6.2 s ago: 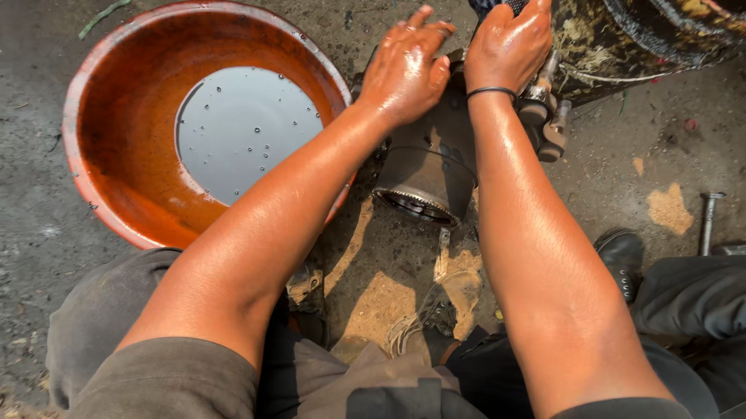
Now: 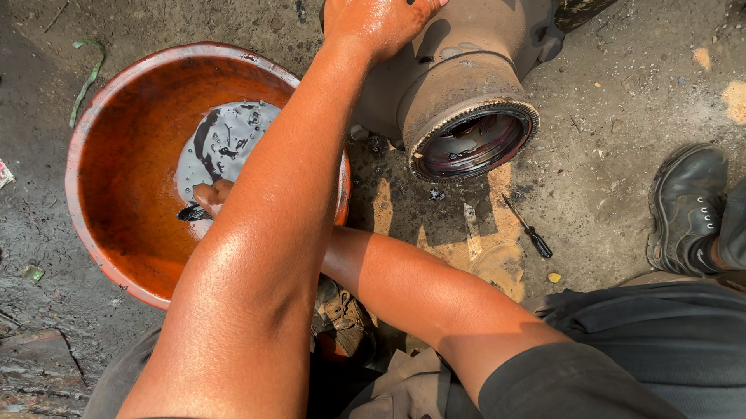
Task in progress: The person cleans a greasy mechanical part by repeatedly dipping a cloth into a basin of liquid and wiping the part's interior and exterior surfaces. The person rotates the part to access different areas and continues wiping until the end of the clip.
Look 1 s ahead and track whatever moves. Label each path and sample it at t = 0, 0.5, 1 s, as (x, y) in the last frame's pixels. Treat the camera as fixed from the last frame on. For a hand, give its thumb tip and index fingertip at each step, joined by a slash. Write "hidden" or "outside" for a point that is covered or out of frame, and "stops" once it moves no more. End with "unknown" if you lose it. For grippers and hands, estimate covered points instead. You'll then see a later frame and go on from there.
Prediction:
dark wet cloth: (195, 213) (322, 185) (451, 156)
right hand: (207, 221)/(204, 204) (265, 196)/(262, 182) (435, 175)/(463, 145)

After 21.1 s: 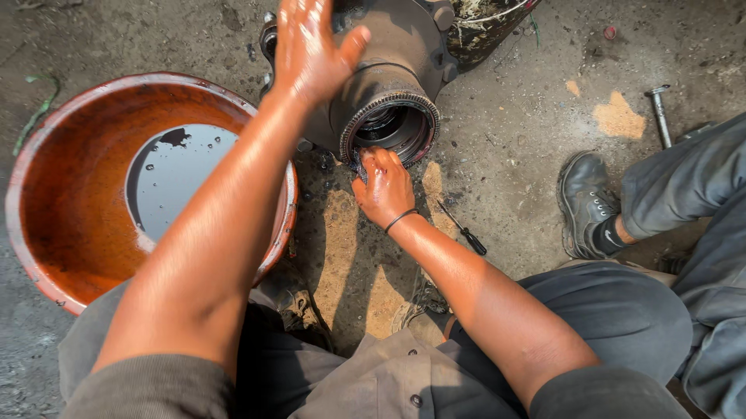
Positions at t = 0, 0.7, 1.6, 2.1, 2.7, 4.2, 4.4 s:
dark wet cloth: (360, 166) hidden (397, 160) (371, 177) (365, 159) (391, 119) (353, 160)
right hand: (359, 178)/(362, 153) (379, 167)/(381, 158) (407, 151)/(399, 140) (384, 154)/(384, 143) (371, 167)/(367, 151) (396, 114)/(393, 108) (376, 128)/(371, 119)

